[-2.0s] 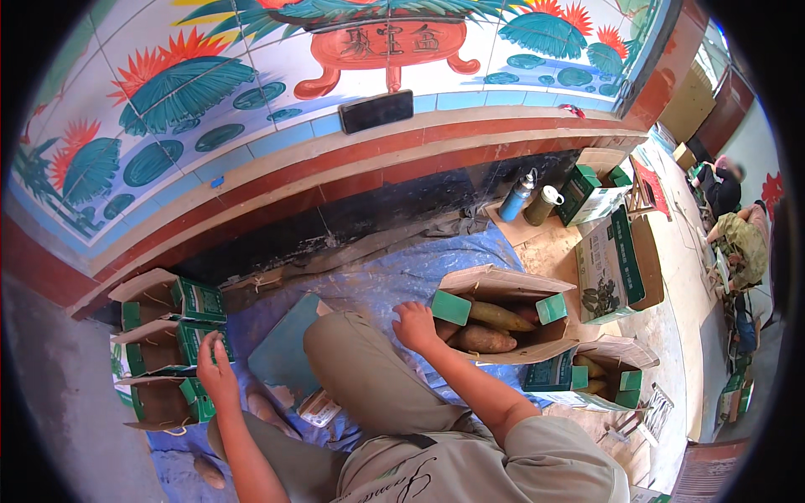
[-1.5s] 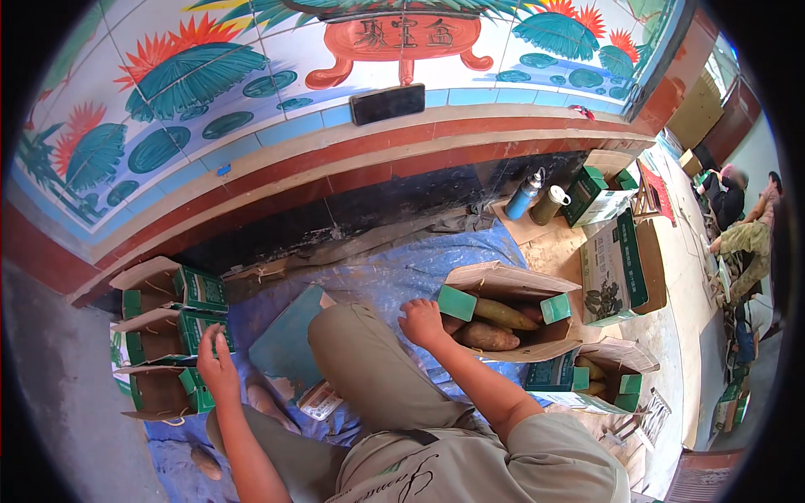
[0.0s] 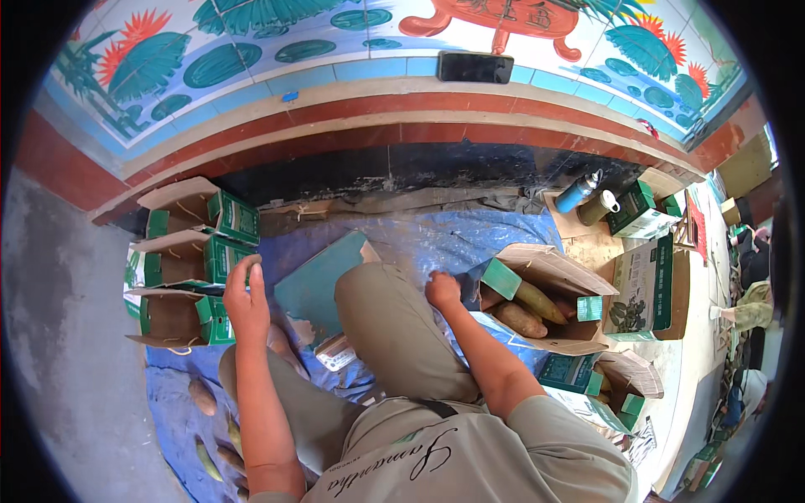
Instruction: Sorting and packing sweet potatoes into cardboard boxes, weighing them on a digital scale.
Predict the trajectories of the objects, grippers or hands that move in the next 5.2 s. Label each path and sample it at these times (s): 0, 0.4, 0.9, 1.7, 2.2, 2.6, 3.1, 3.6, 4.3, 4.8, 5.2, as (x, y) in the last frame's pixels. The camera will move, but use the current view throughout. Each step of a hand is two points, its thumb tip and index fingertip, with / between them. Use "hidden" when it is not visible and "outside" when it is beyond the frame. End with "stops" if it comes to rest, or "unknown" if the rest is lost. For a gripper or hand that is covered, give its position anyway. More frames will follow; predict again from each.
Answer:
green cardboard box filled with produce: (543, 302) (543, 302) (546, 304) (575, 326) (584, 324) (604, 324) stops
open green cardboard box with yellow rope handles: (179, 319) (179, 319) (179, 319) (179, 319) (179, 319) (179, 319) (179, 319) (183, 321) (181, 337) (110, 291) (270, 243)
left hand: (257, 268)/(257, 259) (255, 270)/(255, 262) (258, 265)/(258, 260) (261, 267)/(260, 264) (264, 266)/(263, 263) (255, 267)/(253, 267) (255, 268)/(252, 270) (177, 319)/(157, 329) (155, 372)/(155, 364) (92, 393)/(88, 371) (216, 315)/(215, 293)
right hand: (430, 283)/(431, 276) (451, 309)/(451, 306) (462, 313)/(464, 311) (519, 366)/(521, 364) (503, 320)/(504, 315) (521, 209)/(516, 204) (362, 189)/(359, 186) (358, 212)/(355, 209) (357, 223)/(355, 219) (348, 216)/(349, 208) (379, 188)/(372, 192)

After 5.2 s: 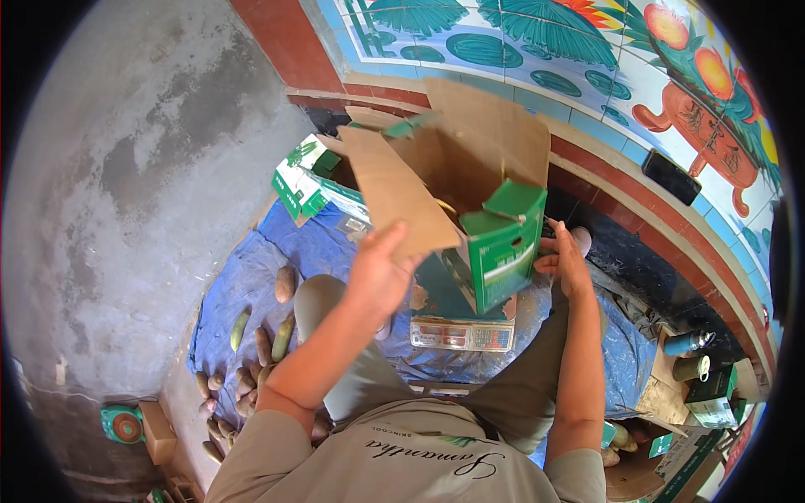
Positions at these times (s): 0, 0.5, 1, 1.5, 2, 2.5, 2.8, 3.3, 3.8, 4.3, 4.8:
open green cardboard box with yellow rope handles: (463, 207) (463, 245) (470, 250) (466, 262) stops
left hand: (400, 222)/(406, 208) (495, 308)/(505, 308) (414, 272)/(418, 252) (423, 266)/(419, 258) (385, 202)/(389, 204) (380, 204)/(388, 205) (384, 203)/(390, 205) (412, 234)/(410, 235) (427, 287)/(422, 270) (423, 286)/(425, 281) (424, 289)/(426, 283)
right hand: (562, 225)/(551, 226) (542, 237)/(546, 227) (538, 237)/(558, 218) (562, 232)/(569, 220) (519, 290)/(503, 275) (488, 302)/(497, 313) (483, 290)/(499, 317) (530, 262)/(518, 265) (561, 222)/(559, 230) (558, 229)/(559, 236) (550, 231)/(552, 234)

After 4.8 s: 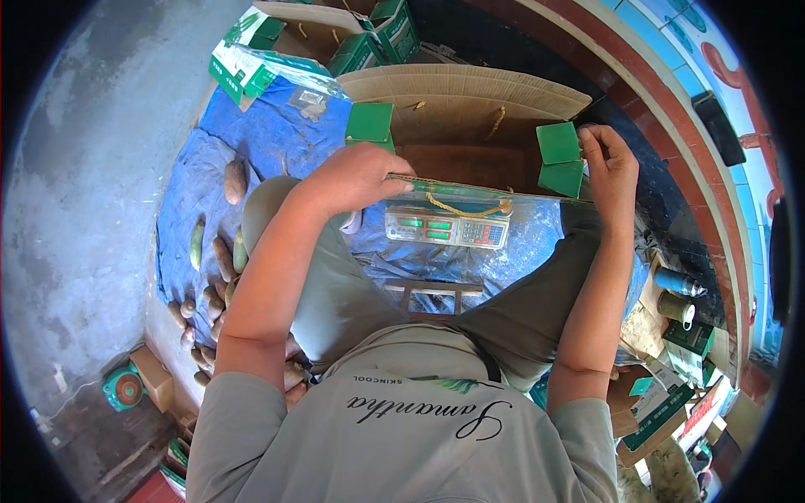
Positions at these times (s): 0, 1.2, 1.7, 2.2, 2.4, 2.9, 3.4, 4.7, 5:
left hand: (408, 189)/(408, 179) (310, 113)/(318, 104) (295, 222)/(291, 221) (321, 267)/(317, 263) (318, 266)/(317, 261) (319, 266)/(315, 263) (322, 269)/(318, 266) (328, 263)/(327, 259) (334, 262)/(330, 256)
right hand: (587, 134)/(587, 137) (591, 131)/(589, 134) (596, 126)/(595, 132) (601, 126)/(598, 132) (606, 128)/(602, 136) (605, 123)/(599, 132) (605, 126)/(599, 136) (617, 131)/(609, 143) (643, 140)/(622, 148)

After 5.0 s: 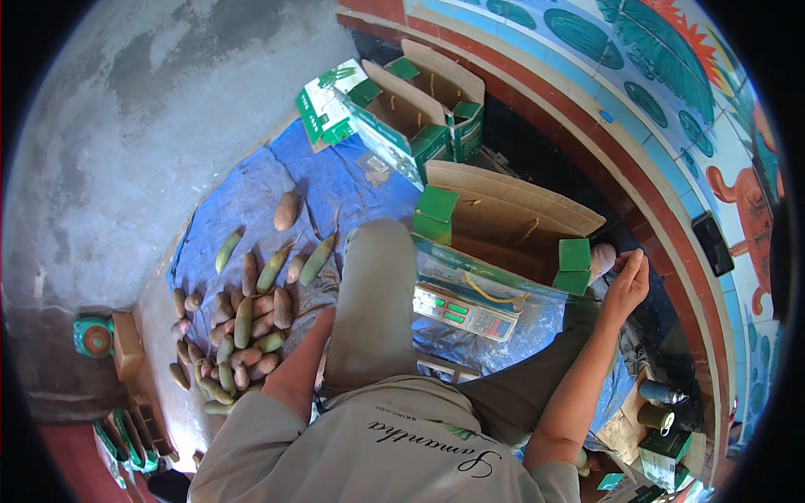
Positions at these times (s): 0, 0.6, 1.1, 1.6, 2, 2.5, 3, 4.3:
brown sweet potato: hidden hidden hidden hidden hidden hidden (341, 376) (297, 264)
left hand: (347, 315)/(346, 309) (456, 263)/(458, 254) (488, 260)/(492, 252) (476, 269)/(479, 260) (361, 340)/(357, 332) (351, 382)/(348, 362) (349, 373)/(338, 348) (310, 272)/(285, 257)
right hand: (642, 253)/(625, 260) (620, 245)/(613, 258) (649, 247)/(632, 253) (630, 252)/(617, 261) (652, 263)/(635, 270) (649, 250)/(632, 261) (643, 250)/(628, 260) (605, 255)/(606, 260)

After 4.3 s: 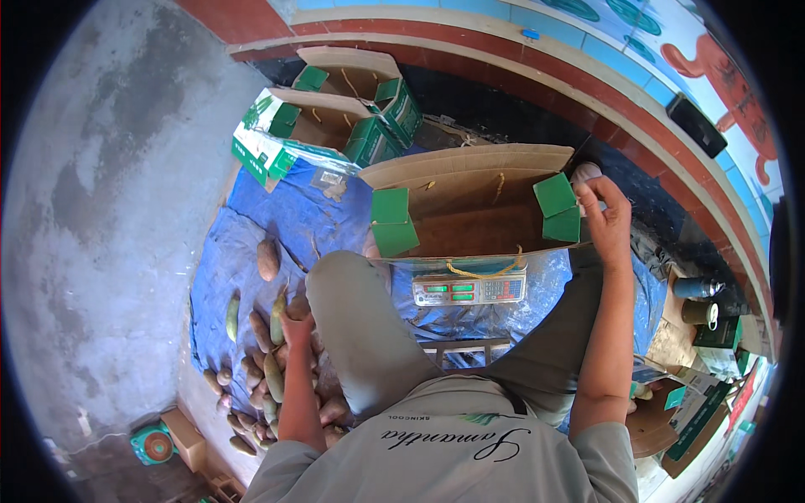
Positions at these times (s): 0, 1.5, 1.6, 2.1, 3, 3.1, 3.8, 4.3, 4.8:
brown sweet potato: (298, 308) (479, 210) (476, 215) (485, 209) hidden hidden hidden hidden hidden
left hand: (312, 311)/(285, 306) (475, 229)/(477, 189) (469, 232)/(481, 197) (475, 214)/(488, 195) (443, 251)/(434, 253) (446, 252)/(437, 254) (455, 257)/(446, 254) (402, 245)/(391, 221) (300, 229)/(272, 198)
right hand: (583, 189)/(587, 192) (499, 258)/(506, 252) (500, 260)/(507, 252) (508, 252)/(514, 247) (543, 239)/(540, 232) (548, 237)/(545, 231) (552, 241)/(550, 230) (554, 223)/(559, 215) (586, 175)/(582, 181)

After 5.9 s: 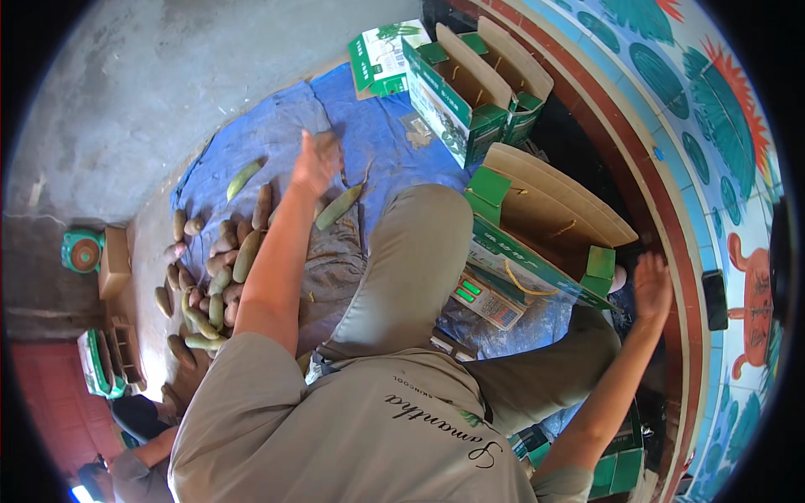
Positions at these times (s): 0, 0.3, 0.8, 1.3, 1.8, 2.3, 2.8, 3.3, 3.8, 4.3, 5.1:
long reddish sweet potato: hidden (271, 318) (271, 318) (271, 318) (271, 320) (278, 321) (314, 266) (321, 253) (418, 127) (536, 237) (512, 235)
left hand: (307, 134)/(332, 138) (344, 252)/(336, 255) (328, 314)/(319, 310) (305, 329)/(298, 318) (301, 325)/(300, 318) (304, 319)/(297, 308) (327, 275)/(304, 260) (323, 261)/(302, 239) (398, 139)/(367, 105) (532, 235)/(531, 201) (358, 190)/(356, 183)
right hand: (676, 265)/(663, 251) (659, 285)/(651, 275) (666, 287)/(659, 280) (666, 299)/(660, 297) (671, 310)/(665, 309) (671, 305)/(664, 304) (665, 302)/(659, 300) (643, 280)/(640, 275) (582, 294)/(588, 287) (578, 293)/(582, 288) (590, 281)/(591, 284)

